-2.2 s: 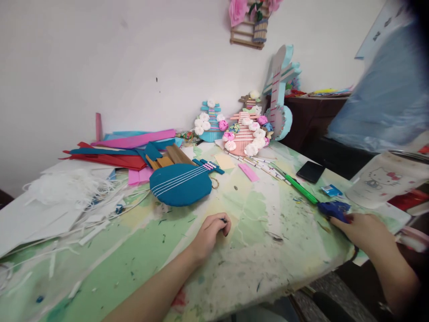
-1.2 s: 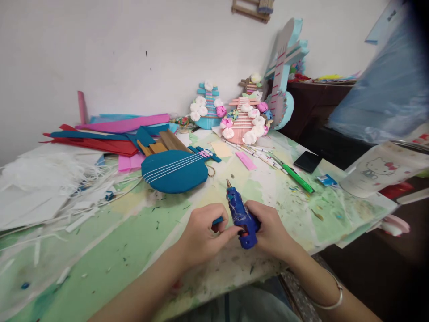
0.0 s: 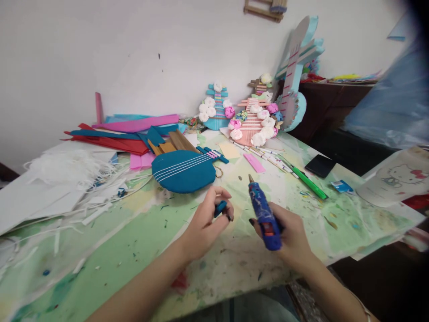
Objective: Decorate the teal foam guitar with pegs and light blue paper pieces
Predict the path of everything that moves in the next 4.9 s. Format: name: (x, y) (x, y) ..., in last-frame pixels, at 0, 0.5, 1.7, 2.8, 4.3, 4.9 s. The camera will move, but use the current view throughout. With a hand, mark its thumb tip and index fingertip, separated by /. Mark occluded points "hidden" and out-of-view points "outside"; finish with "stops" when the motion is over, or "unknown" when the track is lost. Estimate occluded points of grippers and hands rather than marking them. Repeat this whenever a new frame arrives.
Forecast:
blue hot glue gun: (264, 216) (278, 246) (269, 247) (274, 254) (255, 224) (254, 227)
left hand: (231, 214)/(230, 204) (229, 208)/(232, 204) (238, 222)/(235, 201) (232, 209)/(237, 206) (252, 232)/(234, 206) (251, 239)/(228, 203)
right hand: (256, 226)/(266, 229) (256, 262)/(262, 267) (254, 255)/(263, 261) (253, 260)/(269, 270) (250, 234)/(258, 236) (252, 235)/(261, 243)

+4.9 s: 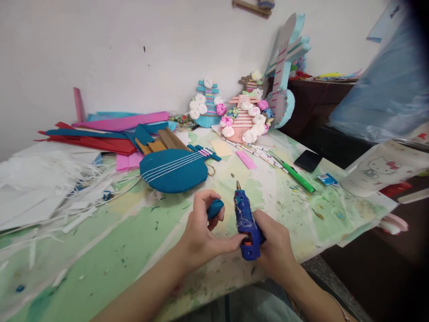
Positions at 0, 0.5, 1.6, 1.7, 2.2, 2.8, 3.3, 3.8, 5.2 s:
blue hot glue gun: (246, 224) (275, 240) (260, 259) (260, 259) (256, 263) (264, 257) (270, 256) hidden (345, 213)
left hand: (244, 235)/(220, 201) (218, 206)/(218, 200) (220, 212)/(222, 206) (220, 212)/(222, 207) (220, 214)/(222, 207) (221, 213)/(223, 206) (220, 216)/(222, 207) (217, 217)/(222, 204) (221, 212)/(227, 191)
right hand: (245, 232)/(254, 239) (246, 249)/(257, 256) (240, 260)/(251, 270) (240, 260)/(251, 270) (240, 266)/(246, 273) (243, 258)/(253, 268) (245, 261)/(257, 271) unknown

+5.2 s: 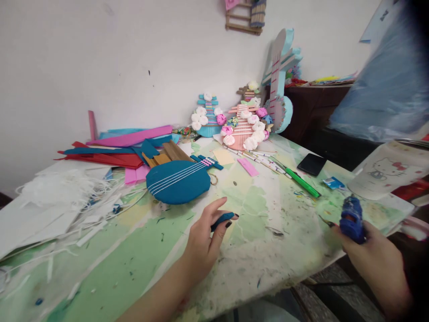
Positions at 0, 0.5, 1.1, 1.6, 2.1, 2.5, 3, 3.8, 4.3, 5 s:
blue hot glue gun: (352, 219) hidden hidden (337, 209) stops
small teal paper-wrapped foam piece: (223, 219) (226, 222) (228, 219) (217, 209) (219, 208) (223, 216) (218, 213) (222, 212) (214, 205) (222, 202)
left hand: (223, 222)/(226, 201) (231, 224)/(236, 219) (231, 221)/(240, 222) (224, 209)/(228, 211) (226, 208)/(230, 210) (228, 210)/(233, 216) (226, 209)/(229, 214) (220, 213)/(231, 206) (210, 206)/(225, 194) (215, 204)/(205, 200)

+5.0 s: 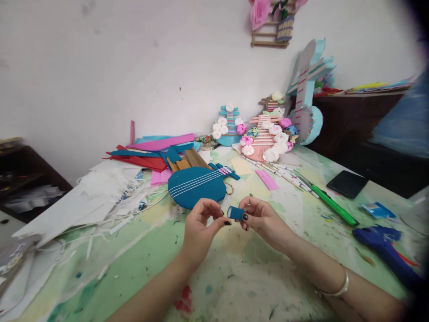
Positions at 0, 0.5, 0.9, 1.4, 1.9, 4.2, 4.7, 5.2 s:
blue hot glue gun: (383, 245) (383, 245) (383, 245) (383, 245) (383, 245) (383, 245) (383, 245) (391, 240)
small teal paper-wrapped foam piece: (236, 214) (238, 206) (235, 205) (235, 211) (230, 214) (234, 225) (236, 228) (230, 225)
left hand: (229, 215)/(219, 209) (227, 214)/(226, 215) (233, 220)/(219, 223) (228, 215)/(227, 214) (225, 229)/(220, 226) (242, 233)/(245, 233) (241, 234)/(245, 235) (238, 232)/(240, 232)
right hand: (241, 215)/(241, 211) (242, 213)/(243, 209) (242, 217)/(242, 210) (238, 221)/(241, 214) (235, 223)/(240, 215) unknown

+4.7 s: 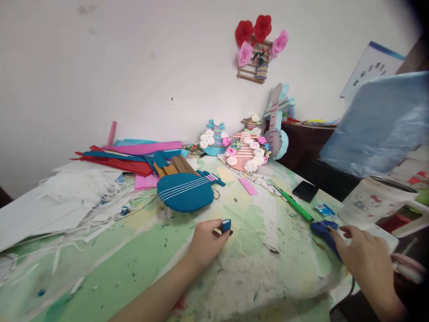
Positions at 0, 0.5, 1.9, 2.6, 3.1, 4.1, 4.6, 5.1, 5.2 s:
blue hot glue gun: (327, 233) (332, 229) (240, 237) (242, 235) (245, 235) (264, 249) (260, 251) (261, 250) (263, 249)
small teal paper-wrapped foam piece: (226, 226) (221, 224) (225, 232) (226, 245) (222, 231) (222, 223) stops
left hand: (230, 231)/(234, 232) (227, 229)/(230, 229) (240, 245)/(228, 242) (241, 246)/(226, 247) (237, 242)/(223, 237) (222, 227)/(226, 230) stops
right hand: (329, 233)/(335, 232) (327, 235)/(343, 244) (237, 250)/(243, 246) (241, 246)/(245, 247) (244, 244)/(248, 248) (246, 264)/(252, 269) (243, 266)/(250, 273) (244, 262)/(253, 271) (245, 261)/(254, 269)

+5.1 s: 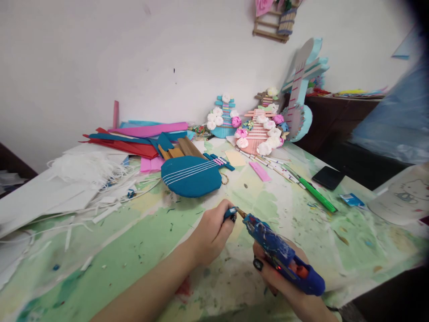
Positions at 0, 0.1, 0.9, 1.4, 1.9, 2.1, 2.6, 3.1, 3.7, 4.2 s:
blue hot glue gun: (280, 253) (282, 251) (283, 255) (260, 239) (255, 235) (255, 237) (279, 257) (273, 261) (277, 266) (273, 272)
small teal paper-wrapped foam piece: (231, 213) (231, 213) (230, 212) (231, 217) (228, 216) (229, 218) (226, 205) (227, 208) (228, 213) (231, 215)
left hand: (232, 218)/(235, 221) (232, 217)/(235, 220) (229, 216)/(233, 217) (258, 256)/(235, 223) (252, 247)/(232, 221) (252, 248)/(232, 222) (226, 215)/(230, 208) (225, 217)/(230, 210) (228, 221)/(233, 219) (228, 223)/(233, 223)
right hand: (255, 259)/(266, 268) (257, 257)/(267, 266) (260, 258)/(271, 272) (254, 247)/(260, 250) (256, 246)/(255, 242) (256, 247)/(253, 241) (257, 261)/(267, 269) (251, 259)/(261, 269) (253, 262)/(265, 274) (250, 268)/(264, 279)

